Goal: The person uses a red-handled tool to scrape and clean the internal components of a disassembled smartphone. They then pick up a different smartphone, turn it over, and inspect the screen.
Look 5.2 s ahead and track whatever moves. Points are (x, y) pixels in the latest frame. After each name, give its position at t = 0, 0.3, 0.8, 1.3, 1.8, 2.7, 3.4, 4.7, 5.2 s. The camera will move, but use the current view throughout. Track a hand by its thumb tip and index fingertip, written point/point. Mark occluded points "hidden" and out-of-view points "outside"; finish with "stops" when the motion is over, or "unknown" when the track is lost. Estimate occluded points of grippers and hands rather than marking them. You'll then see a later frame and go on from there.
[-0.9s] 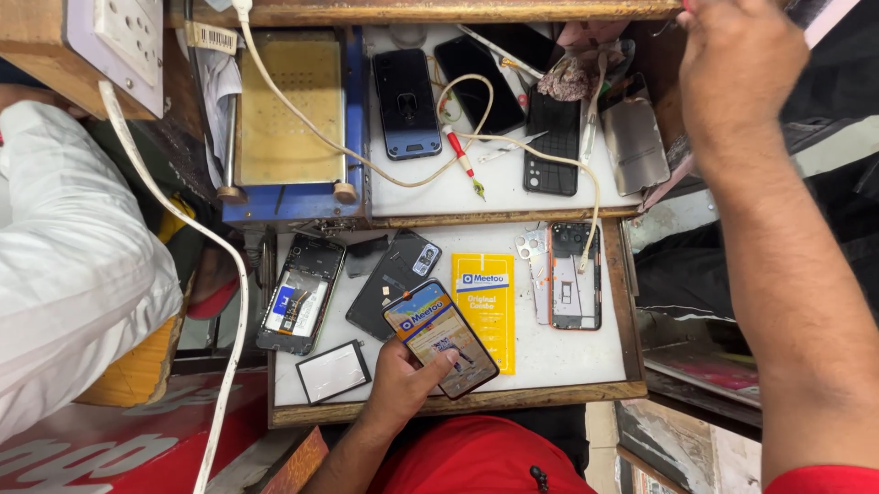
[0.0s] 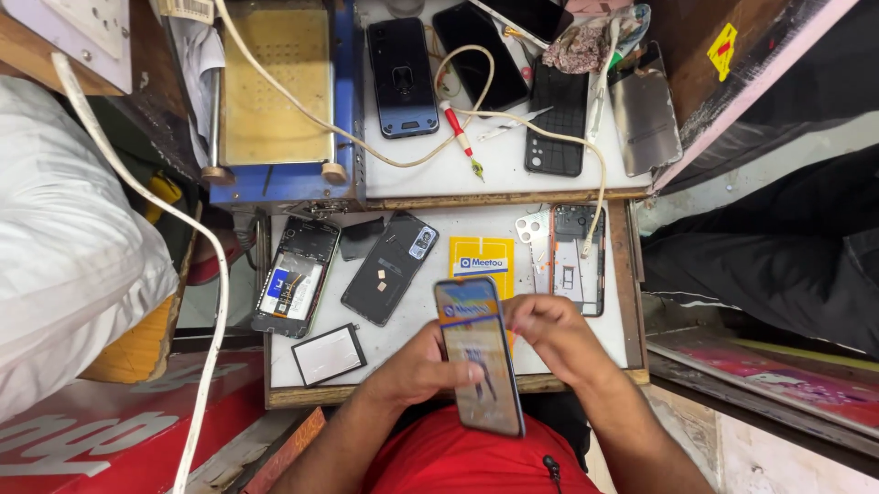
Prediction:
smartphone with Meetoo screen film: (479, 357) (443, 297) (437, 320) (413, 301) (456, 347) (482, 318) (554, 278) hidden hidden
pink rubber band: (511, 338) (517, 340) (476, 327) (434, 315) (464, 348) (516, 353) (558, 323) hidden hidden
left hand: (474, 372)/(496, 338) (449, 306)/(443, 270) (461, 325)/(451, 309) (410, 322)/(431, 294) (475, 343)/(473, 324) (494, 337)/(495, 311) (521, 364)/(515, 324) (335, 291)/(302, 263) (317, 301)/(263, 249)
right hand: (520, 320)/(516, 324) (532, 345)/(521, 346) (595, 308)/(507, 286) (475, 347)/(462, 352) (561, 325)/(501, 311) (596, 325)/(546, 324) (566, 324)/(563, 294) unknown

